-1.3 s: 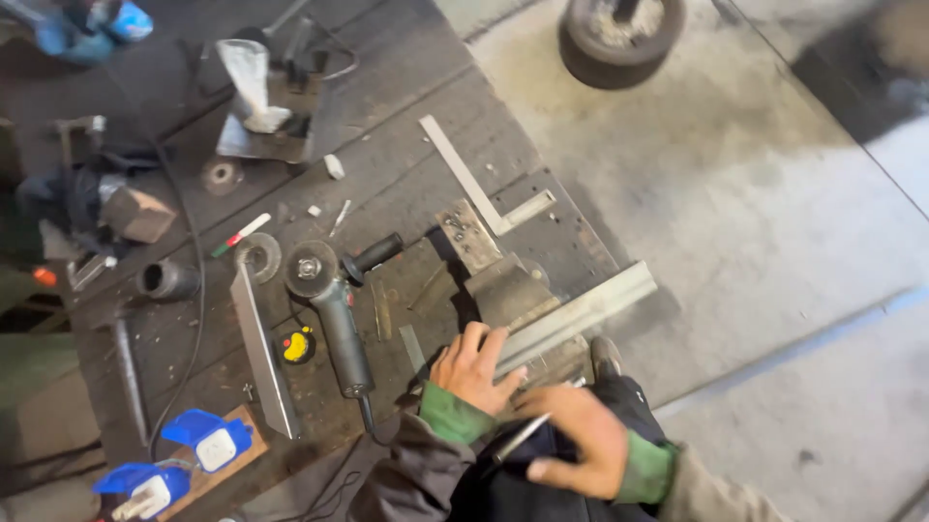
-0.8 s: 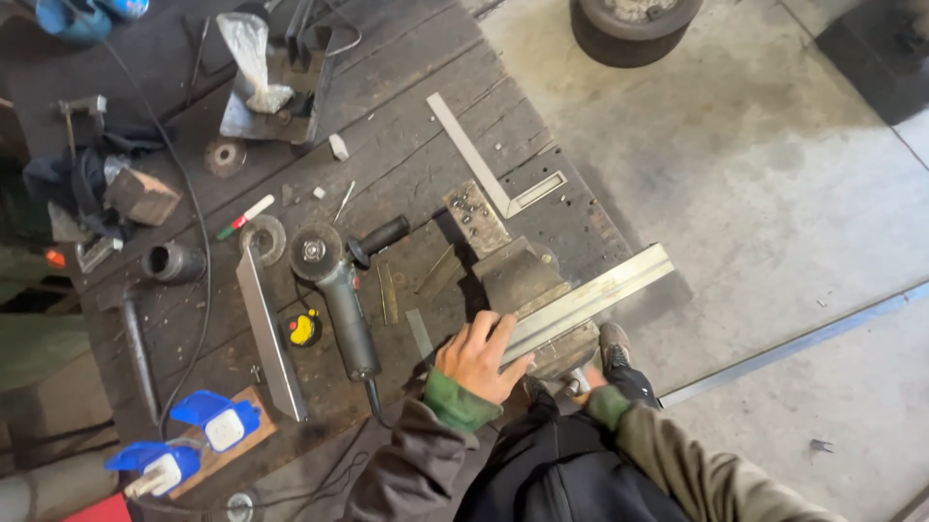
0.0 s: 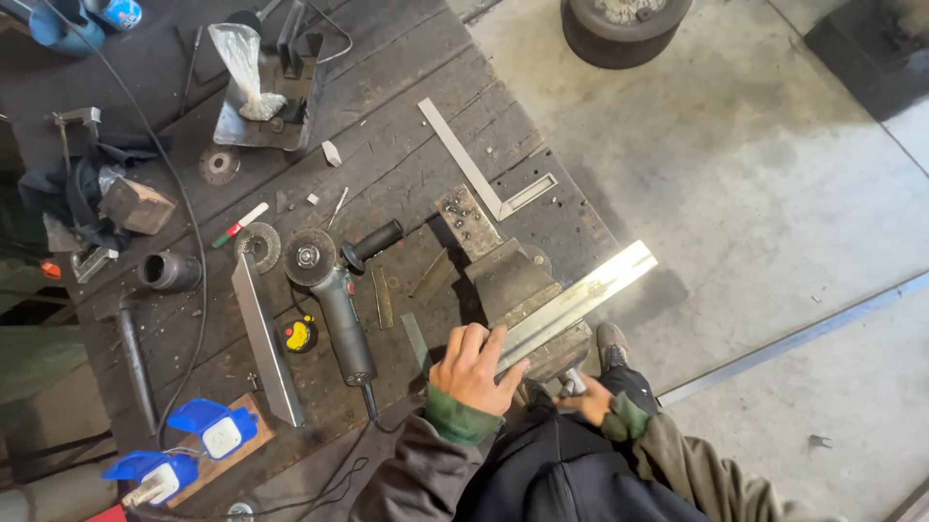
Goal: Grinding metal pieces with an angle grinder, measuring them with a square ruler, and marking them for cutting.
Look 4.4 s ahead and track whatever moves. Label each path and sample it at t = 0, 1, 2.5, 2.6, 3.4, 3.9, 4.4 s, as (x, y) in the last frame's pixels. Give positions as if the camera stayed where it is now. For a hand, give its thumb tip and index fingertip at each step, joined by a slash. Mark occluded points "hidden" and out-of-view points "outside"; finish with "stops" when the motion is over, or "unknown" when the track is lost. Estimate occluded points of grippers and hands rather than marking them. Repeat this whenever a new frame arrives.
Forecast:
steel vise handle: (573, 383) (574, 386) (590, 372) (585, 377) (608, 372) (591, 377) (583, 384)
right hand: (558, 402)/(559, 373) (553, 404)/(569, 394) (608, 358)/(619, 339) (593, 363)/(603, 338) (661, 373)/(653, 332) (614, 364)/(603, 337) (606, 372)/(611, 350)

